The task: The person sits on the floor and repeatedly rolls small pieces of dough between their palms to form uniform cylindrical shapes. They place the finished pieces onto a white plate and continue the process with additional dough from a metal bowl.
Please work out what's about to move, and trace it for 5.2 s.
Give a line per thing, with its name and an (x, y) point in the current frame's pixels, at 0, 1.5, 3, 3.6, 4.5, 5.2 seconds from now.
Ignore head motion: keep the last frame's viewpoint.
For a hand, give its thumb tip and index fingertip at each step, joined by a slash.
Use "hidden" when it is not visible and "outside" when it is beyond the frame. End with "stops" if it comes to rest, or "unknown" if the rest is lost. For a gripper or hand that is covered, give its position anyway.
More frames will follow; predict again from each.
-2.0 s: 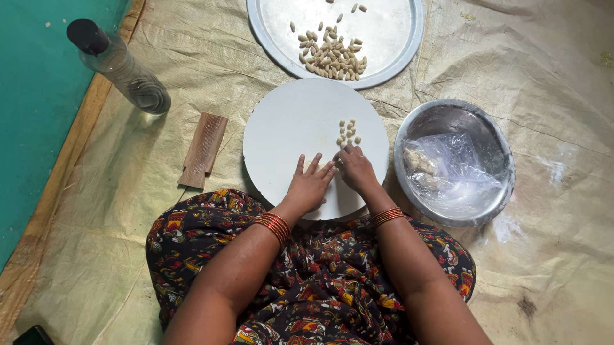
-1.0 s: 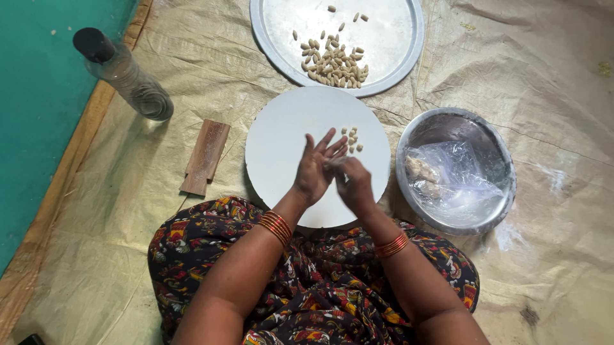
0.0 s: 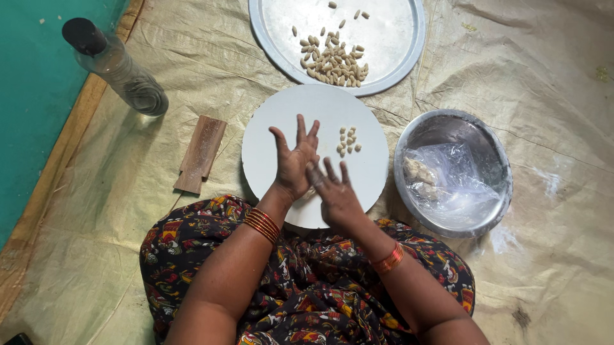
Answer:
small dough ball: hidden (311, 168) (338, 161) (336, 157) hidden hidden
left hand: (268, 134)/(301, 118) (269, 129)/(306, 113) (338, 162)/(337, 157) (334, 155)/(340, 151) (339, 165)/(332, 161) (330, 199)/(324, 182)
right hand: (331, 190)/(307, 160) (316, 187)/(310, 170) (340, 167)/(342, 163) (327, 177)/(328, 177) (343, 168)/(341, 163) (333, 180)/(332, 175)

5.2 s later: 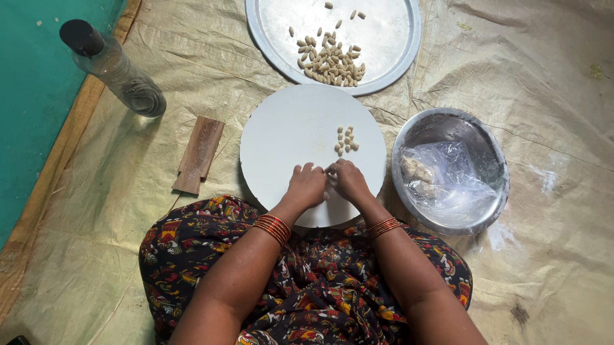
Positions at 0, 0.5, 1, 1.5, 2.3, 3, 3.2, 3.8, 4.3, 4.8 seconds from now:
small dough ball: hidden (328, 179) (337, 159) (336, 159) (334, 159) (332, 159) (333, 152) (335, 156) hidden hidden
left hand: (327, 198)/(322, 181) (322, 208)/(326, 184) (332, 163)/(332, 157) (334, 158)/(334, 157) (331, 159)/(332, 161) (332, 157)/(331, 151) (328, 152)/(327, 150) (329, 154)/(332, 153) (330, 157)/(328, 152) (278, 125)/(302, 117)
right hand: (330, 179)/(329, 174) (331, 183)/(334, 177) (344, 163)/(338, 159) (340, 162)/(338, 156) (337, 163)/(338, 157) (323, 180)/(320, 167) (338, 160)/(334, 151) (336, 161)/(337, 152) (332, 167)/(330, 150) (306, 184)/(302, 167)

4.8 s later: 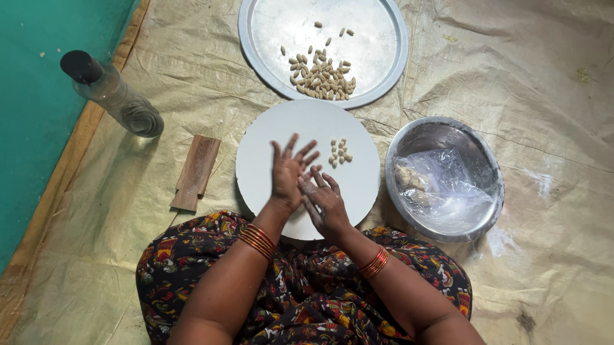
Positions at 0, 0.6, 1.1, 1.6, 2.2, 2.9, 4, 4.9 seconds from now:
small dough ball: hidden hidden hidden hidden hidden (309, 193) hidden (321, 165)
left hand: (271, 142)/(297, 133) (265, 151)/(297, 138) (268, 149)/(302, 136) (259, 148)/(295, 131) (264, 147)/(302, 130) (273, 152)/(306, 141) (324, 179)/(324, 177) (316, 168)/(319, 161)
right hand: (303, 197)/(298, 181) (300, 214)/(304, 170) (302, 223)/(303, 175) (300, 232)/(299, 182) (306, 228)/(301, 181) (307, 199)/(308, 197) (328, 184)/(327, 173) (313, 196)/(314, 195)

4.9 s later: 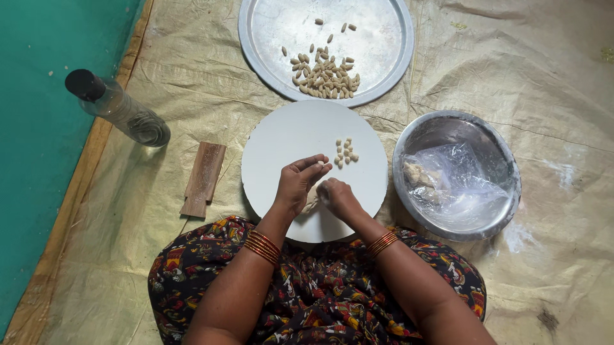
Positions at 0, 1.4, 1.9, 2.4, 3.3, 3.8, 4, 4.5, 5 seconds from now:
small dough ball: (321, 163) (352, 158) stops
small dough ball: hidden hidden hidden (321, 187) (332, 171) (328, 175) (332, 177) (335, 174) (334, 170)
left hand: (319, 165)/(323, 158) (328, 198)/(320, 179) (320, 211)/(322, 179) (319, 197)/(310, 168) (328, 174)/(330, 168) (328, 177)/(327, 177) (330, 179)/(337, 176) (330, 180)/(329, 177) (326, 218)/(329, 195)
right hand: (319, 193)/(320, 192) (354, 166)/(352, 155) (328, 194)/(329, 187) (327, 188)/(327, 184) (335, 175)/(335, 169) (332, 184)/(326, 172) (334, 183)/(333, 170) (337, 175)/(337, 174) (330, 185)/(330, 182)

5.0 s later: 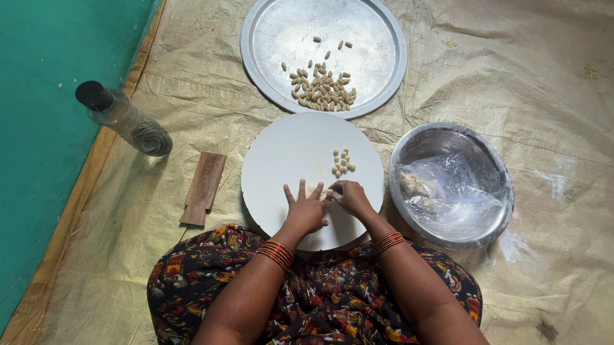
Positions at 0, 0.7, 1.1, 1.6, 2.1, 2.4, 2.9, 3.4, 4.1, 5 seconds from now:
left hand: (326, 225)/(329, 203) (336, 178)/(331, 167) (288, 164)/(305, 154) (271, 160)/(294, 150) (262, 157)/(290, 145) (268, 159)/(297, 150) (261, 157)/(293, 147) (268, 158)/(301, 149) (331, 178)/(332, 174) (331, 180)/(333, 184)
right hand: (330, 193)/(330, 190) (342, 180)/(337, 172) (310, 196)/(307, 181) (306, 229)/(299, 184) (304, 234)/(302, 184) (307, 230)/(303, 180) (300, 230)/(300, 182) (309, 202)/(305, 197) (334, 185)/(334, 172) (334, 185)/(335, 179)

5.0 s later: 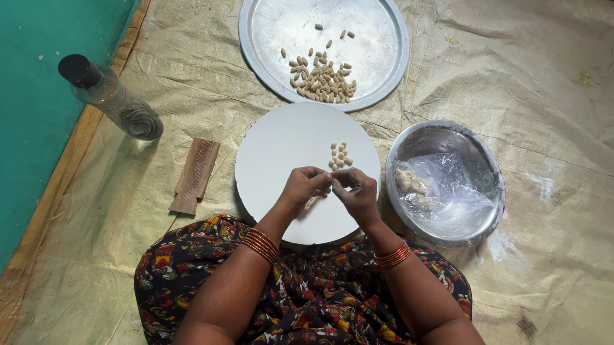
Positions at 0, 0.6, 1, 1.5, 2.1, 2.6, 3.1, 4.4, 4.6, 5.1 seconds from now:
small dough ball: (332, 176) (332, 172) (323, 169) (323, 171) (322, 171) (326, 174) hidden (347, 167) stops
left hand: (329, 175)/(330, 179) (327, 171)/(331, 169) (324, 172)/(326, 164) (322, 171)/(323, 165) (323, 172)/(323, 164) (321, 171)/(325, 166) (321, 172)/(322, 164) (324, 203)/(318, 181) (318, 205)/(315, 174) (313, 190)/(315, 173)
right hand: (332, 181)/(333, 175) (332, 180)/(334, 178) (330, 173)/(326, 169) (326, 179)/(326, 171) (327, 179)/(329, 171) (330, 181)/(332, 182) (318, 191)/(320, 189) (357, 171)/(350, 166) (331, 185)/(326, 172) (323, 186)/(323, 187)

